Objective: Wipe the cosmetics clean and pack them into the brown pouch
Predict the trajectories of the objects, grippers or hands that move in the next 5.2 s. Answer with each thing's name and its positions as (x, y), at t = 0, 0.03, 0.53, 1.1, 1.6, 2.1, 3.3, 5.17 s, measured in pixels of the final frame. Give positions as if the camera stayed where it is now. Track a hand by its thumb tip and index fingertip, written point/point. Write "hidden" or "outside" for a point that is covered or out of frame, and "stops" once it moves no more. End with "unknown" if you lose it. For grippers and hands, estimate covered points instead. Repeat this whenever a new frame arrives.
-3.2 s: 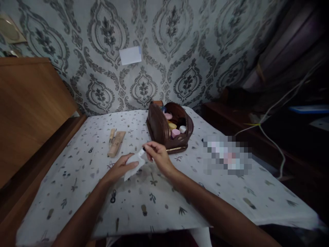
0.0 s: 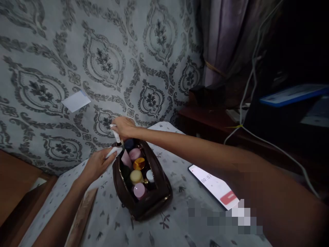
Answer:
white wipe: (114, 152) (114, 152) (114, 152) (114, 152) (90, 163) (54, 224) outside hidden
slim yellow tube with silver cap: (73, 208) (73, 208) (73, 208) (73, 208) (73, 208) (73, 208) (102, 223) outside
left hand: (117, 153)/(117, 157) (117, 153)/(116, 157) (117, 152)/(114, 160) (117, 153)/(114, 160) (94, 164)/(99, 161) (56, 219)/(64, 216) outside/(96, 227) unknown
right hand: (112, 128)/(114, 129) (111, 128)/(113, 129) (115, 133)/(116, 134) (121, 143)/(119, 143) (120, 141)/(117, 142) (90, 228)/(87, 238) outside/(91, 245) outside

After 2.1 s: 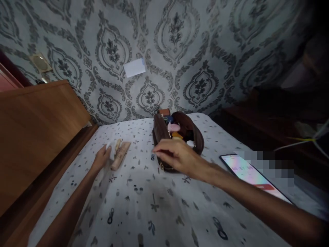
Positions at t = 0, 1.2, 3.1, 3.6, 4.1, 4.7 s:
white wipe: (108, 149) (137, 176) hidden (131, 178) (135, 175) (134, 176)
slim yellow tube with silver cap: (117, 146) (139, 163) (135, 179) (138, 174) (137, 175) (136, 167)
left hand: (111, 147)/(113, 148) (140, 174)/(138, 161) unknown
right hand: (156, 151)/(152, 156) (146, 174)/(137, 167) (133, 189)/(136, 184) (137, 182)/(139, 180) (135, 189)/(141, 188) (135, 190)/(137, 182)

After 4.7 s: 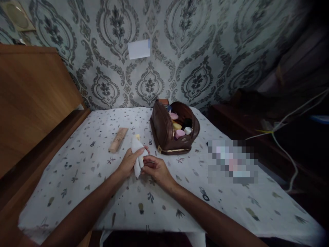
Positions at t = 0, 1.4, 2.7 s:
white wipe: (138, 155) (137, 169) (134, 157)
slim yellow tube with silver cap: (139, 148) (153, 153) (139, 154)
left hand: (145, 148)/(146, 148) (151, 174)/(147, 173) (131, 137)/(139, 144)
right hand: (140, 168)/(140, 161) (158, 147)/(156, 152) (144, 165)/(149, 173)

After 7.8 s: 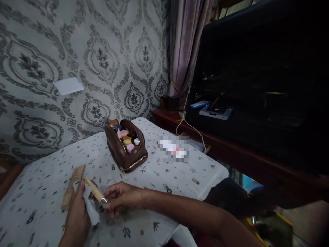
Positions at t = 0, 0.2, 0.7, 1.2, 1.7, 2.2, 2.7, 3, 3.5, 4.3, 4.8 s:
white wipe: (90, 207) (95, 206) (109, 199) (107, 198) (106, 200) (107, 203) (106, 204) (105, 205) (104, 205) (71, 188) (81, 214)
slim yellow tube with silver cap: (96, 191) (97, 188) (110, 154) (126, 122) (121, 126) (123, 129) (124, 129) (124, 130) (127, 131) stops
large beige tube with brown cap: (72, 186) (72, 186) (72, 186) (72, 186) (72, 186) (72, 186) (72, 186) (72, 186) (72, 186) (72, 181) (85, 202)
left hand: (91, 176)/(92, 180) (95, 178)/(98, 179) (115, 190)/(114, 186) (110, 183)/(114, 185) (111, 185)/(113, 188) (111, 185)/(115, 187) (111, 187)/(115, 189) (111, 187)/(114, 189) (111, 188)/(114, 189) (73, 193)/(68, 185) (88, 212)/(89, 200)
right hand: (102, 211)/(103, 203) (102, 208)/(104, 204) (109, 174)/(114, 172) (132, 129)/(130, 125) (123, 131)/(124, 128) (124, 130)/(124, 127) (123, 131)/(126, 129) (125, 133)/(126, 130) (122, 124)/(125, 126) (96, 197)/(92, 195) (92, 199)/(88, 194)

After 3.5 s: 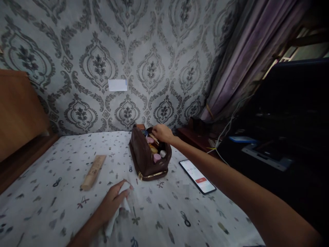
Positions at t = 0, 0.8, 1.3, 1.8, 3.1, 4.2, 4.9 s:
white wipe: (121, 202) (92, 171) (101, 201) (96, 196) (83, 191) (87, 189) (82, 190)
large beige tube with brown cap: (93, 172) (95, 166) (105, 191) (112, 192) (106, 190) stops
left hand: (131, 188)/(132, 191) (94, 176)/(90, 167) (109, 203)/(108, 191) (95, 191)/(97, 182) (78, 192)/(87, 182) (77, 194)/(89, 179) (74, 195)/(85, 176)
right hand: (154, 131)/(154, 133) (114, 190)/(110, 187) (110, 191)/(107, 184) (117, 201)/(117, 193) (116, 199)/(115, 188) stops

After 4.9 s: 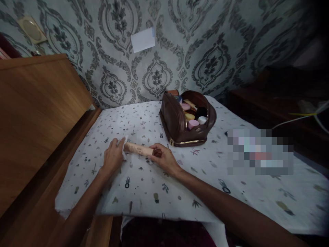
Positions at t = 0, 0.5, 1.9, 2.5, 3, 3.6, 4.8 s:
white wipe: (123, 148) (143, 150) (119, 154) (143, 154) (119, 162) hidden (140, 159)
large beige tube with brown cap: (142, 150) (137, 152) (136, 159) (134, 157) (135, 159) (126, 160) (131, 165)
left hand: (119, 150)/(124, 139) (135, 157)/(143, 147) (112, 158)/(118, 149) (144, 156)/(144, 153) (119, 149)/(120, 154) (153, 155)/(148, 153) (141, 157)/(137, 157)
right hand: (148, 156)/(149, 150) (150, 158)/(147, 149) (148, 166)/(147, 160) (146, 163)/(146, 157) (143, 165)/(144, 157) (144, 163)/(145, 148) (145, 167)/(143, 157)

